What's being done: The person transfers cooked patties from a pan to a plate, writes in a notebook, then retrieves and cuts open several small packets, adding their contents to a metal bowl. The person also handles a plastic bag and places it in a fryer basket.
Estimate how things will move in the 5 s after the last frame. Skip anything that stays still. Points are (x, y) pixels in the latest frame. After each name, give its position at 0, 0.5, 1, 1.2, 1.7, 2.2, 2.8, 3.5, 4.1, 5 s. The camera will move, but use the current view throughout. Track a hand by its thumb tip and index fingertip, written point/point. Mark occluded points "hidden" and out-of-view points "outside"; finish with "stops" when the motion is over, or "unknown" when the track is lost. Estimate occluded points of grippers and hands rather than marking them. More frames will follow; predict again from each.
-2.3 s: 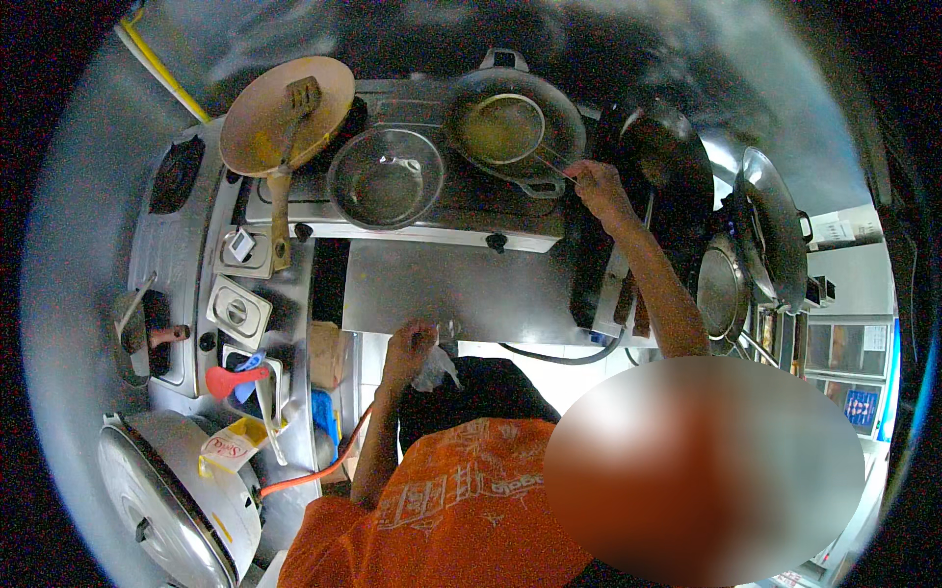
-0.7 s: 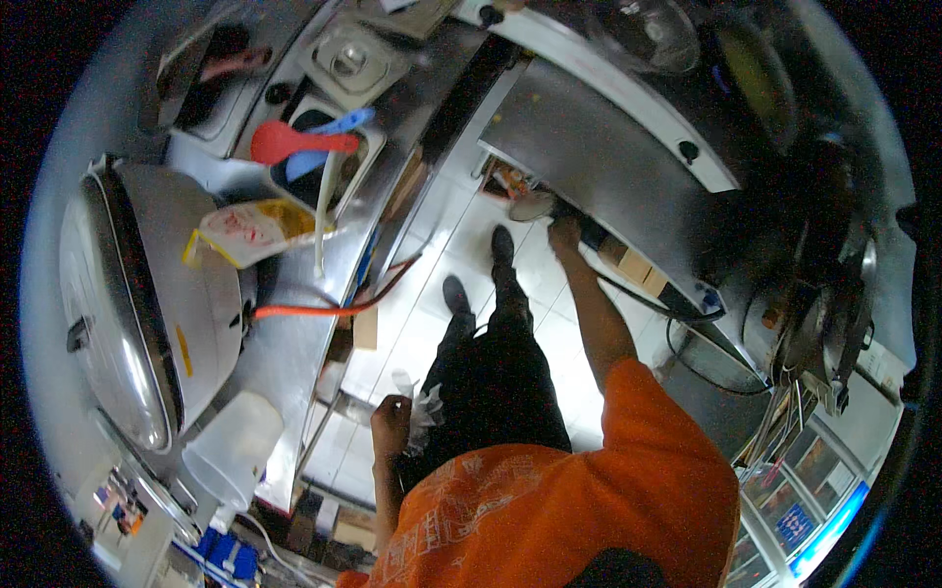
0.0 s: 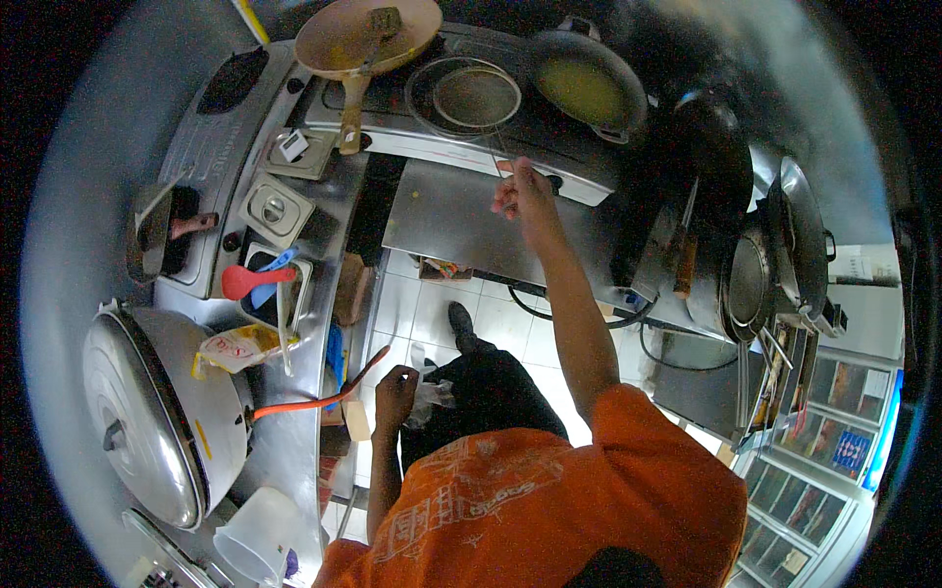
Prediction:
clear plastic glove: (430, 395) (442, 381) (459, 425) (458, 457) (466, 516) (365, 534) (344, 512) (432, 505) (385, 514) (418, 439)
white instant noodle packet: hidden hidden hidden hidden hidden hidden hidden hidden (344, 529) (417, 447)
cardboard noodle box with red print: hidden hidden hidden hidden (326, 497) (326, 497) (319, 516) stops
left hand: (414, 376)/(411, 376) (427, 358)/(425, 362) (456, 444)/(450, 444) (469, 480)/(464, 476) (464, 526)/(466, 521) (360, 548)/(367, 535) (340, 524)/(342, 513) (433, 511)/(434, 504) (394, 527)/(387, 504) (416, 459)/(417, 441)
right hand: (518, 172)/(507, 180) (559, 180)/(552, 185) (433, 346)/(432, 343) (403, 427)/(403, 423) (373, 502)/(370, 498) (333, 524)/(313, 517) (328, 525)/(323, 521) (310, 507)/(307, 504) (345, 522)/(345, 522) (341, 451)/(333, 449)

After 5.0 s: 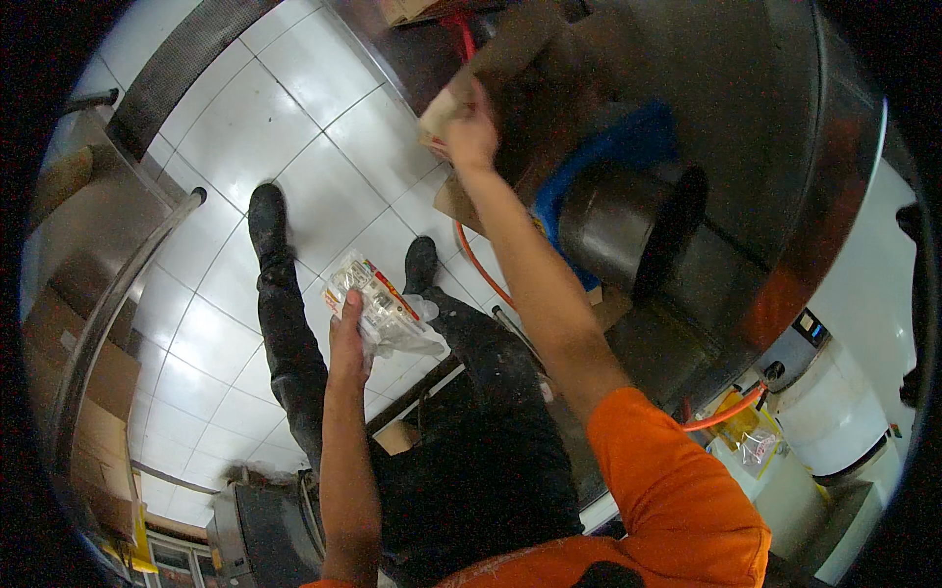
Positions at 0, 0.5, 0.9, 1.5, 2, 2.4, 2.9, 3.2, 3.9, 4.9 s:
clear plastic glove: (409, 335) (302, 309) (316, 309) (341, 504) hidden outside hidden hidden hidden hidden
white instant noodle packet: (371, 297) (315, 244) (323, 250) (307, 442) hidden hidden hidden hidden hidden hidden
left hand: (350, 290)/(367, 285) (299, 235)/(311, 229) (311, 238)/(317, 232) (279, 456)/(307, 407) unknown
right hand: (463, 106)/(472, 86) (539, 85)/(545, 75) (549, 86)/(553, 83) (575, 254)/(570, 258) unknown

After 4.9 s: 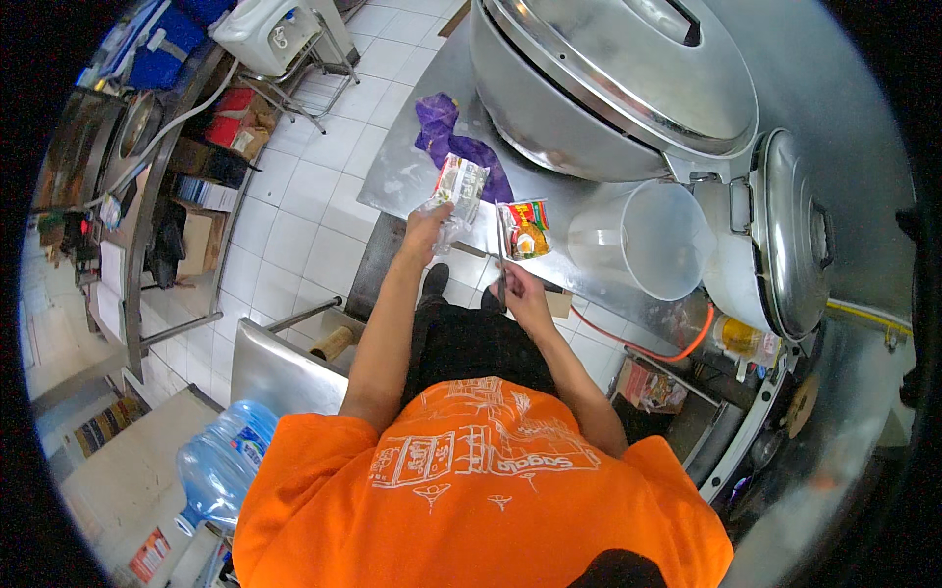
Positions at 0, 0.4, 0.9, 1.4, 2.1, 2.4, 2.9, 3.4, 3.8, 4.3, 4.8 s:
clear plastic glove: (447, 231) (425, 220) (416, 227) (410, 232) (391, 191) (427, 208) (488, 239) (473, 238) (463, 243) (460, 231) (457, 227)
white instant noodle packet: (461, 184) (449, 186) (443, 185) (443, 190) (434, 189) (429, 181) stops
red and yellow instant noodle packet: (524, 229) (524, 229) (524, 229) (524, 229) (524, 229) (529, 229) (526, 211) (519, 214) (516, 223) (510, 209) (498, 211)
black-handled scissors: (502, 268) (459, 258) (446, 265) (433, 237) (462, 250) (526, 273) (508, 299) (498, 265) (501, 250) (540, 269) (548, 248)
left hand: (450, 208)/(449, 204) (420, 194)/(412, 188) (417, 202)/(414, 203) (411, 202)/(411, 202) (393, 189)/(400, 174) (514, 200)/(511, 199) (503, 204)/(499, 202) (494, 213)/(488, 208) (488, 222)/(480, 216) (485, 201)/(484, 191) (469, 198)/(478, 201)
right hand: (489, 290)/(497, 268) (450, 280)/(459, 268) (441, 270)/(439, 271) (424, 238)/(419, 239) (455, 272)/(461, 259) (513, 276)/(525, 270) (501, 306)/(500, 298) (500, 267)/(483, 263) (499, 251)/(484, 247) (529, 288)/(546, 283) (489, 235)/(502, 209)

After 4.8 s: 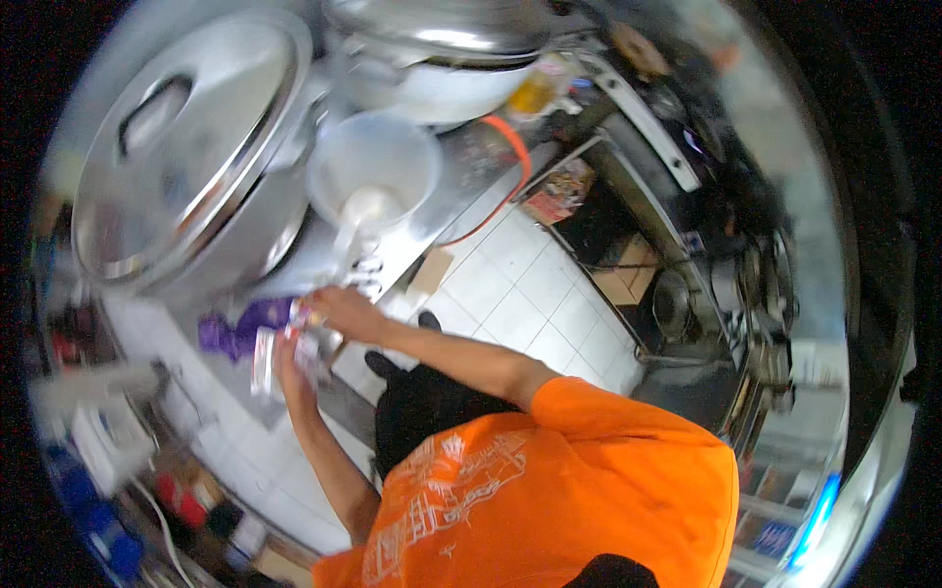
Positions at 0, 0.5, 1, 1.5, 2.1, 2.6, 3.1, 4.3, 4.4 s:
clear plastic glove: (313, 353) (444, 334) (602, 226) (663, 156) (712, 118) (707, 116) (661, 155) (593, 218) (591, 222)
red and yellow instant noodle packet: (306, 315) (483, 279) (636, 201) (678, 141) (706, 105) (709, 106) (656, 130) hidden hidden
yellow dry noodle block: hidden hidden hidden hidden (730, 120) (708, 132) stops
left hand: (291, 334)/(297, 324) (437, 319)/(439, 312) (596, 181)/(624, 197) (663, 129)/(674, 138) (704, 93)/(716, 102) (702, 89)/(710, 98) (647, 124)/(649, 130) (581, 203)/(585, 210) (581, 209)/(585, 216)
right hand: (332, 323)/(311, 304) (500, 288)/(494, 257) (629, 225)/(636, 206) (679, 155)/(687, 147) (743, 124)/(748, 123) (722, 130)/(725, 126) (663, 139)/(658, 122) (667, 201)/(663, 203) (667, 201)/(662, 203)

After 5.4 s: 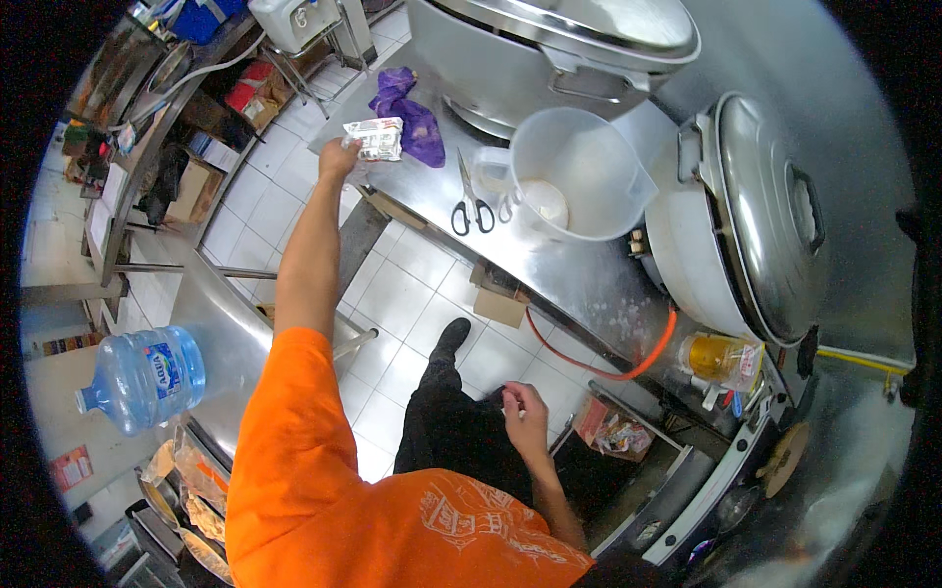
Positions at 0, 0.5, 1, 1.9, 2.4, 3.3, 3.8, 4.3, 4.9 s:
clear plastic glove: (489, 353) (399, 239) (478, 363) (690, 537) (735, 564) (722, 566) (748, 543) (717, 557) (627, 514)
white instant noodle packet: (375, 140) (413, 202) (536, 364) (712, 541) (744, 566) (740, 560) (755, 550) (731, 557) (646, 516)
yellow dry noodle block: hidden hidden hidden hidden hidden (743, 579) (706, 561) (715, 550) (715, 550)
left hand: (360, 140)/(346, 143) (392, 191)/(382, 188) (504, 315)/(504, 331) (727, 523)/(720, 526) (765, 551)/(753, 566) (748, 545)/(744, 563) (770, 532)/(766, 548) (746, 543)/(734, 553) (660, 494)/(646, 505)
right hand: (508, 392)/(509, 385) (406, 263)/(430, 209) (534, 381)/(555, 348) (700, 563)/(712, 565) (734, 582)/(741, 580) (742, 583)/(737, 587) (697, 573)/(700, 575) (718, 569)/(729, 566) (647, 530)/(654, 531)

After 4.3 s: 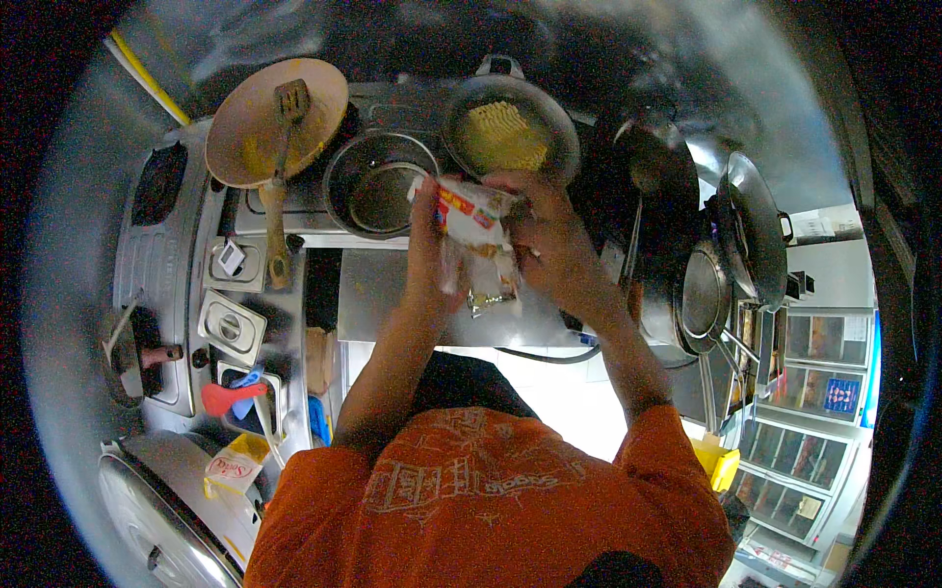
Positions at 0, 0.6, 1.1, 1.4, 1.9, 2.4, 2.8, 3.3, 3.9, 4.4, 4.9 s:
clear plastic glove: (474, 269) (457, 401) (429, 355) (426, 374) (423, 403) (405, 447) (403, 458) (434, 504) (467, 547) outside outside
white instant noodle packet: (468, 215) (451, 375) (418, 345) hidden hidden hidden hidden hidden hidden hidden hidden
left hand: (424, 187)/(463, 186) (415, 365)/(443, 355) (389, 355)/(407, 334) (396, 315)/(411, 308) (419, 386)/(415, 385) (404, 438)/(391, 438) (401, 448)/(405, 449) (455, 493)/(461, 478) (455, 556)/(456, 548) outside outside
right hand: (505, 243)/(494, 213) (469, 372)/(469, 356) (546, 296)/(556, 280) (501, 379)/(496, 368) (300, 335)/(285, 322) (251, 270)/(238, 257) (256, 265)/(237, 252) (259, 318)/(241, 308) (406, 561)/(403, 561) outside outside

